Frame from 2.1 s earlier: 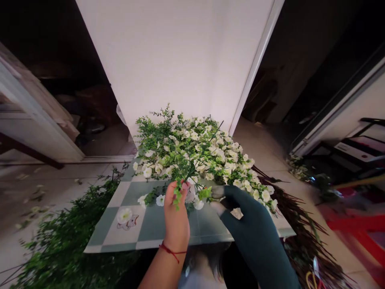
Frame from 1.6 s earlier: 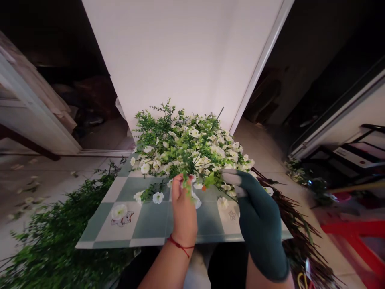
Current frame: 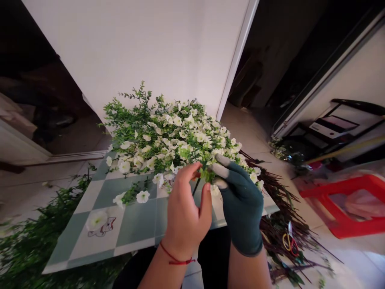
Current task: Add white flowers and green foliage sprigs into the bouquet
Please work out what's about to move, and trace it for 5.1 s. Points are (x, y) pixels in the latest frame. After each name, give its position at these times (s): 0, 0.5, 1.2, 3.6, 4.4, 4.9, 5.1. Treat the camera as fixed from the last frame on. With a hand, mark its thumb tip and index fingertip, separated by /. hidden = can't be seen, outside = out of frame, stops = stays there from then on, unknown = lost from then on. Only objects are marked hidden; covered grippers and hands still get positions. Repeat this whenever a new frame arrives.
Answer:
branched green bouquet stem: (200, 165) (202, 170) (193, 170) (132, 175) (163, 170) (167, 171) (167, 170)
white flower sprig: (142, 194) (142, 194) (142, 194) (180, 196) (226, 179) stops
left hand: (203, 184)/(199, 164) (213, 193)/(217, 179) (197, 183)/(200, 177) (145, 175)/(146, 173) (177, 177)/(177, 186) (184, 178)/(183, 188) (185, 178)/(186, 184)
right hand: (215, 179)/(217, 167) (240, 197)/(236, 182) (223, 182)/(222, 176) (175, 202)/(175, 199) (207, 178)/(209, 178) (206, 182)/(209, 175) (199, 186)/(206, 179)

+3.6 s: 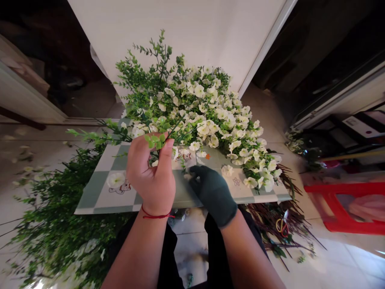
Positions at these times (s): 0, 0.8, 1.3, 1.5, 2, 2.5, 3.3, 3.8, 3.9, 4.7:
branched green bouquet stem: (153, 138) (183, 139) (187, 141) (187, 141) (188, 144) (187, 144) (186, 145) (188, 145) (189, 146) (192, 146)
white flower sprig: (191, 170) (254, 156) (265, 156) (266, 153) (250, 150) (242, 152) (239, 156) (242, 158) (243, 158) (247, 161)
left hand: (168, 141)/(167, 139) (198, 150)/(196, 159) (204, 151)/(203, 162) (206, 152)/(206, 158) (210, 155)/(212, 159) (211, 156)/(213, 159) (208, 157)/(210, 159) (207, 157)/(210, 161) (209, 158)/(210, 161) (213, 158)/(216, 163)
right hand: (189, 175)/(188, 172) (228, 156)/(230, 156) (228, 159)/(232, 152) (220, 162)/(228, 156) (223, 157)/(221, 150) (222, 156)/(221, 152) (220, 157)/(221, 153) (219, 157)/(224, 155) (219, 158)/(225, 157) (223, 159)/(233, 157)

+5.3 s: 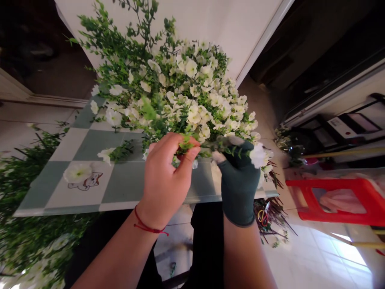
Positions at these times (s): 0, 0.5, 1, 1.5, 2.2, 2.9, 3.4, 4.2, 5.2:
branched green bouquet stem: (165, 130) (119, 120) (126, 122) (157, 126) (180, 133) (178, 133) (178, 132) (181, 132) (175, 131)
white flower sprig: (251, 154) (223, 90) (218, 100) (227, 129) (238, 136) (249, 142) (240, 143) (237, 140) (243, 142)
white flower sprig: hidden (180, 148) (182, 145) hidden (311, 131) (255, 146) (236, 147) (222, 147) (247, 149)
left hand: (192, 146)/(195, 149) (148, 130)/(144, 135) (160, 131)/(158, 132) (185, 141)/(190, 143) (196, 153)/(203, 157) (196, 153)/(204, 153) (193, 153)/(203, 153) (190, 154)/(203, 156) (184, 151)/(198, 152)
right hand: (213, 151)/(225, 144) (202, 154)/(209, 148) (193, 159)/(188, 150) (252, 148)/(265, 159) (229, 151)/(236, 143) (218, 152)/(218, 145) (215, 152)/(213, 153) (215, 153)/(207, 156) (207, 150)/(208, 158)

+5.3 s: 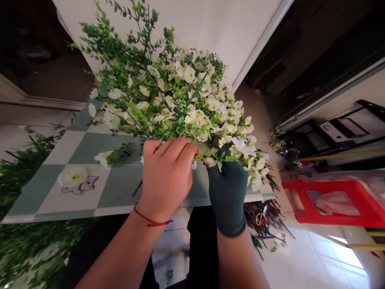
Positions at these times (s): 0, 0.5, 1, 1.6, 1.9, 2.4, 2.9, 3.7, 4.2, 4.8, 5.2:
branched green bouquet stem: (173, 135) (175, 136) (171, 135) (170, 137) (169, 139) (172, 140) (176, 136) (168, 134) (163, 135) (165, 136) (167, 137)
white flower sprig: (238, 145) (237, 144) (228, 143) (232, 145) (241, 146) hidden hidden hidden hidden (211, 172) (211, 175)
white flower sprig: (242, 152) (241, 151) (234, 152) (233, 150) (245, 152) (250, 159) (255, 168) (279, 175) (267, 160) (261, 153) (260, 153)
left hand: (181, 154)/(196, 156) (185, 154)/(197, 155) (182, 154)/(195, 157) (177, 160)/(192, 158) (178, 160)/(194, 161) (183, 158)/(197, 163) (188, 158)/(200, 160) (190, 156)/(197, 158) (199, 154)/(196, 159) (201, 155)/(195, 162) (202, 156)/(197, 162)
right hand: (204, 153)/(205, 161) (209, 153)/(208, 155) (205, 152)/(204, 154) (200, 152)/(199, 157) (203, 156)/(202, 155) (212, 158)/(213, 149) (213, 160)/(227, 147) (231, 156)/(244, 164) (231, 153)/(234, 152) (234, 154)/(235, 148) (234, 153)/(233, 148)

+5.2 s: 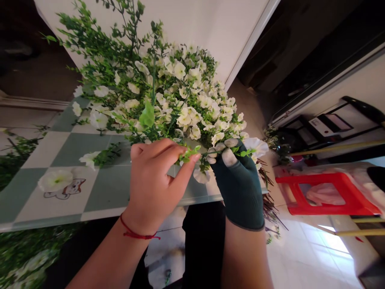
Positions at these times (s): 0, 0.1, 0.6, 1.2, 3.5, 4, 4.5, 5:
branched green bouquet stem: (155, 135) (155, 135) (155, 136) (157, 137) (179, 147) (171, 151) (167, 146) (155, 152)
white flower sprig: (202, 173) (201, 173) (209, 167) (210, 169) (254, 146) (240, 143) (237, 143) (224, 148)
white flower sprig: (250, 149) (250, 149) (263, 153) (258, 155) (277, 119) (255, 114) (251, 113) (232, 114)
small dark green foliage sprig: hidden hidden hidden hidden hidden (130, 150) (79, 152) (159, 168)
left hand: (193, 154)/(188, 160) (193, 154)/(189, 158) (188, 155)/(198, 153) (190, 156)/(197, 158) (105, 136)/(112, 128) (130, 154)/(132, 146) (98, 171)/(117, 156) (168, 169)/(175, 165)
right hand: (224, 149)/(224, 145) (224, 150)/(224, 145) (220, 152)/(227, 150) (214, 153)/(219, 153) (211, 145)/(207, 146) (201, 147)/(200, 145) (193, 150)/(194, 151) (174, 157)/(179, 153)

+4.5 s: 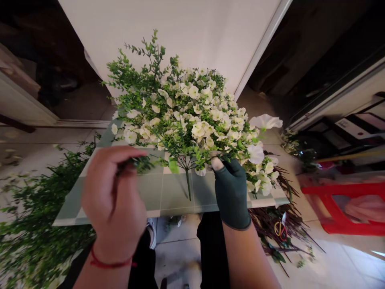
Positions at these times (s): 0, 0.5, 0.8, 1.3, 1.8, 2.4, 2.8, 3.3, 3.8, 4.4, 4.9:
branched green bouquet stem: (188, 157) (180, 162) (180, 161) (176, 158) (175, 159) (177, 156) (177, 154) (177, 155) (181, 158) (186, 165) (187, 167)
white flower sprig: (250, 153) (238, 158) (241, 165) (237, 157) (242, 166) (237, 164) (241, 173) (242, 164) (239, 158) (233, 153) (221, 149)
white flower sprig: (261, 126) (244, 128) (252, 144) (264, 158) (258, 140) (245, 131) (249, 132) (237, 117) (222, 113) (199, 116) (189, 121)
small dark green foliage sprig: (136, 165) (185, 175) (180, 171) (177, 172) (178, 170) (182, 167) (178, 167) (178, 168) (179, 168) stops
left hand: (145, 177)/(158, 167) (192, 176)/(197, 173) (186, 171)/(187, 171) (185, 170)/(184, 171) (186, 167)/(186, 169) (188, 164)/(189, 163) (187, 166)/(188, 167) (188, 166)/(189, 170) (189, 167)/(189, 173) (187, 169)/(189, 175) (189, 170)/(190, 177)
right hand: (210, 159)/(211, 161) (195, 166)/(198, 163) (195, 169)/(198, 161) (196, 174)/(197, 163) (204, 165)/(204, 161) (199, 166)/(203, 157) (196, 165)/(201, 157) (195, 167)/(202, 159) (194, 171)/(203, 158) (192, 176)/(203, 162) (192, 178)/(202, 161)

